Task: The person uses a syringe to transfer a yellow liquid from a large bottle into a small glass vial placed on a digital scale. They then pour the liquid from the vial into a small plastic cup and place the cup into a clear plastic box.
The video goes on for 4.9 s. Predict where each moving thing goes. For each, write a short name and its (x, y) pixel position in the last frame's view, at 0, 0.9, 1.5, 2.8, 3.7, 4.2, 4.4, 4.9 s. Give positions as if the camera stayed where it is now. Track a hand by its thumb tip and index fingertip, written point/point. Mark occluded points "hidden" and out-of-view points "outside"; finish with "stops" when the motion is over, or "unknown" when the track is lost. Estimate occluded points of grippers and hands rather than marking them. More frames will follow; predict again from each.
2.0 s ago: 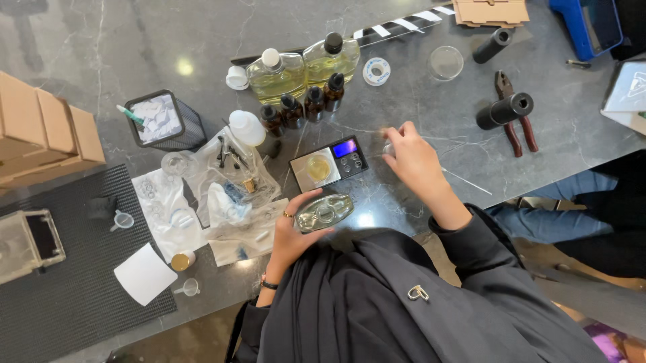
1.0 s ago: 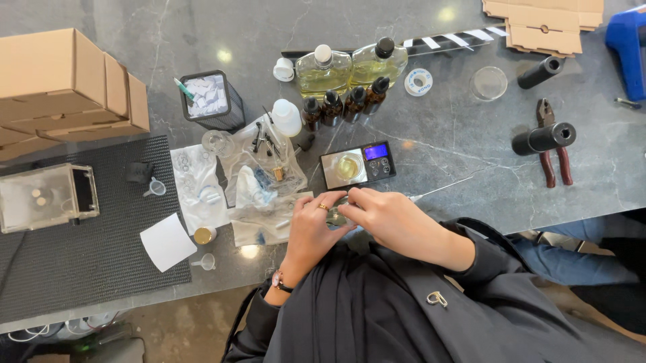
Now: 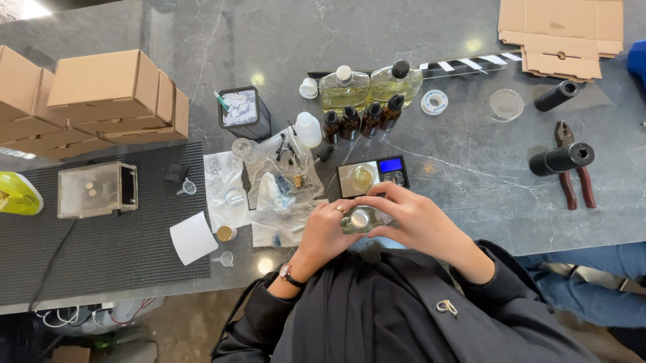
glass bottle of pale liquid: (363, 219) (282, 60) (293, 86) hidden (293, 92) stops
silver bottle cap: (359, 218) (262, 42) (279, 69) (287, 74) stops
glass bottle of yellow liquid: (396, 85) (396, 85) (396, 85) (396, 85) (409, 80) (488, 53) (489, 140) (408, 219)
black bottle cap: (401, 69) (401, 69) (401, 69) (401, 69) (403, 65) (479, 34) (475, 129) hidden
clear syringe with long needle: hidden (453, 193) (448, 161) (466, 176) (462, 182) (503, 183) (530, 198) (424, 216)
left hand: (363, 237)/(358, 204) (281, 77)/(270, 41) (291, 100)/(285, 74) (376, 75)/(382, 45) (391, 80)/(394, 69) (452, 49)/(462, 38) (447, 140)/(466, 125) (380, 226)/(391, 211)
right hand: (366, 233)/(356, 199) (423, 198)/(422, 174) (423, 168)/(421, 149) (443, 177)/(441, 157) (443, 181)/(436, 164) (473, 176)/(484, 154) (488, 193)/(513, 165) (397, 237)/(403, 205)

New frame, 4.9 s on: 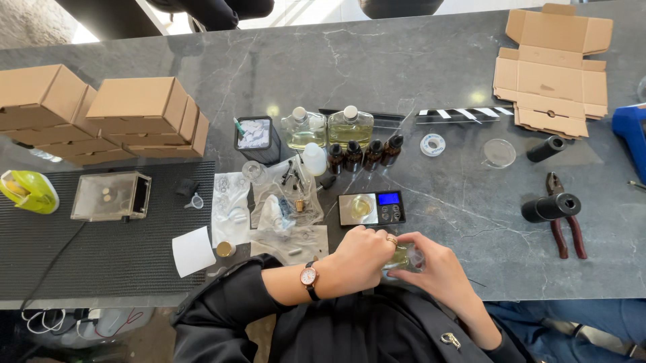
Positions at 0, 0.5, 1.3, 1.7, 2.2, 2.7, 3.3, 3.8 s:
glass bottle of yellow liquid: (401, 258) (391, 259) (396, 260) (375, 260) (368, 262) (366, 263) stops
black bottle cap: hidden hidden hidden (340, 244) (314, 239) stops
clear syringe with long needle: (417, 257) (402, 259) hidden hidden hidden (434, 259) (432, 261) hidden
left hand: (374, 263)/(385, 249) (370, 266)/(377, 251) (377, 259)/(381, 255) (347, 255)/(344, 239) (318, 246)/(315, 231) (318, 245)/(316, 236) (336, 268)/(347, 239) (366, 281)/(363, 246)
right hand: (390, 275)/(397, 244) (380, 275)/(391, 249) (381, 273)/(391, 251) (382, 276)/(387, 250) (374, 283)/(370, 245) (373, 283)/(366, 251) (372, 282)/(362, 248) (371, 281)/(363, 245)

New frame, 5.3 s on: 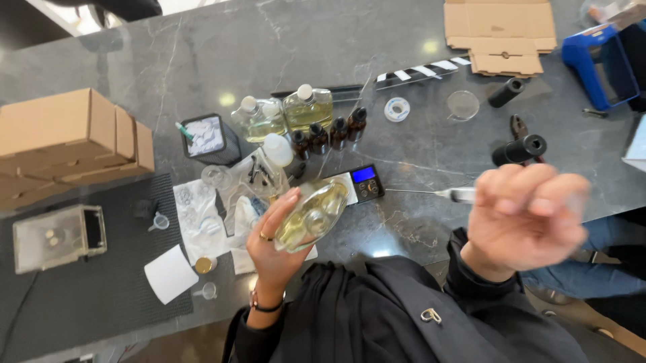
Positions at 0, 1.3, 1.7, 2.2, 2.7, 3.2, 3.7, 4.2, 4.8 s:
glass bottle of yellow liquid: (311, 216) (332, 217) (282, 229) (285, 238) (304, 231) (331, 237) (341, 241) (299, 239) (287, 243)
clear syringe with long needle: (490, 196) (475, 220) (429, 176) (383, 169) (442, 193) (384, 223) (411, 227) (448, 191) (397, 172)
left hand: (319, 226)/(293, 199) (344, 229)/(317, 204) (298, 237)/(266, 219) (304, 246)/(273, 225) (316, 237)/(290, 217) (343, 243)/(321, 225) (349, 250)/(330, 227) (312, 249)/(285, 229) (302, 251)/(273, 234)
right hand: (560, 210)/(537, 213) (577, 242)/(556, 248) (510, 183)/(452, 191) (403, 147)/(395, 177) (514, 189)/(505, 196) (415, 224)/(395, 236) (453, 222)/(429, 233) (541, 209)/(472, 210) (426, 151)/(410, 179)

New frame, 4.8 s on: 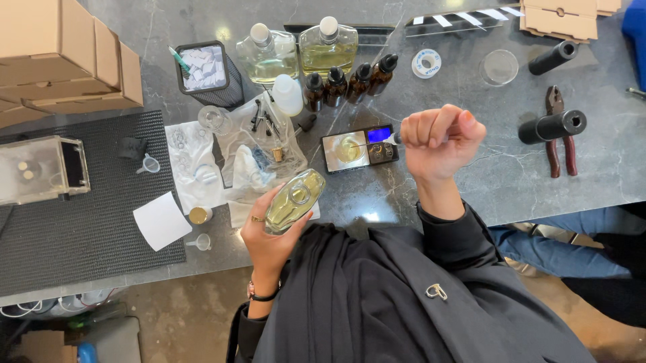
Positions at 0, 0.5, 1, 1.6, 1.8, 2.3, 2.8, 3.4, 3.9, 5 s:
glass bottle of yellow liquid: (295, 201) (307, 196) (348, 194) (359, 197) (345, 199) (295, 197) (299, 197) (346, 194) (351, 197) (295, 188)
clear syringe with long needle: (429, 134) (471, 137) (447, 189) (453, 192) (505, 180) (427, 137) (439, 129) (437, 188) (470, 188) (416, 138)
left hand: (311, 210)/(280, 190) (321, 204)/(293, 181) (359, 208)/(335, 177) (362, 205)/(344, 182) (350, 209)/(333, 185) (310, 204)/(280, 185) (314, 206)/(284, 186) (353, 203)/(332, 177) (358, 207)/(338, 181) (307, 195)/(280, 176)
right hand: (469, 113)/(442, 144) (550, 133)/(523, 135) (498, 190)/(472, 199) (508, 195)/(469, 211) (601, 183)/(564, 194) (478, 119)/(433, 147) (491, 111)/(454, 131) (481, 194)/(457, 200) (540, 191)/(493, 202) (447, 125)/(427, 157)

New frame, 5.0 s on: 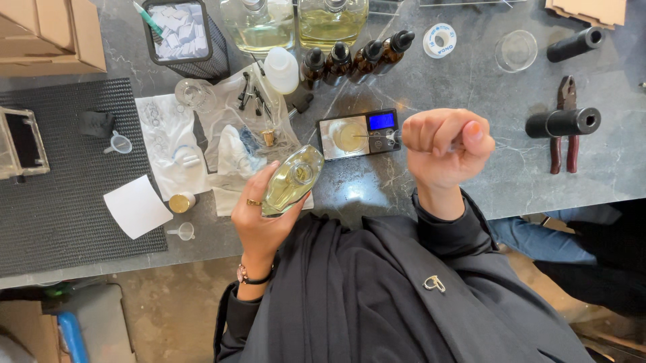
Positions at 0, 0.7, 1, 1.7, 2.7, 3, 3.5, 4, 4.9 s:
glass bottle of yellow liquid: (293, 180) (338, 192) (350, 200) (356, 207) (326, 202) (325, 194) (353, 200) (355, 203) (307, 196)
clear syringe with long needle: (434, 135) (542, 228) (499, 241) (500, 227) (434, 137) (481, 150) (464, 203) (455, 206) (454, 136)
left hand: (306, 188)/(276, 167) (339, 205)/(325, 176) (350, 212)/(337, 183) (363, 214)/(348, 190) (336, 213)/(317, 192) (333, 204)/(314, 180) (360, 212)/(345, 185) (362, 214)/(349, 188) (322, 207)/(294, 181)
right hand: (473, 124)/(443, 156) (633, 253)/(593, 256) (562, 266)/(525, 263) (574, 240)/(520, 251) (463, 121)/(431, 147) (541, 162)/(518, 153) (522, 207)/(485, 219) (498, 207)/(454, 221) (523, 130)/(455, 150)

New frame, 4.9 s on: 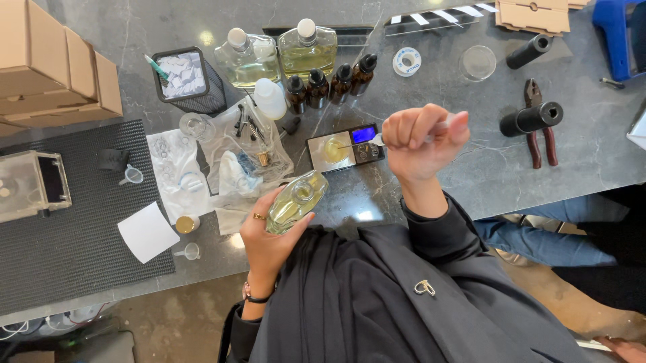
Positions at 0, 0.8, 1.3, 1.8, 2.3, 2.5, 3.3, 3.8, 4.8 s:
glass bottle of yellow liquid: (296, 202) (302, 203) (329, 202) (338, 207) (331, 203) (313, 200) (293, 200) (309, 201) (331, 206)
clear syringe with long needle: (417, 132) (431, 135) (415, 179) (402, 187) (485, 180) (497, 167) (412, 131) (476, 169) (400, 185)
left hand: (311, 211)/(283, 189) (315, 213)/(288, 189) (338, 215)/(320, 190) (349, 220)/(332, 193) (340, 218)/(319, 188) (323, 212)/(299, 187) (309, 211)/(278, 188) (320, 213)/(296, 188) (342, 217)/(324, 190)
right hand: (472, 118)/(421, 145) (477, 131)/(463, 127) (459, 173)/(436, 188) (427, 181)/(404, 196) (564, 189)/(513, 196) (600, 195)/(517, 180) (437, 115)/(420, 142) (549, 167)/(523, 174) (431, 177)/(409, 192)

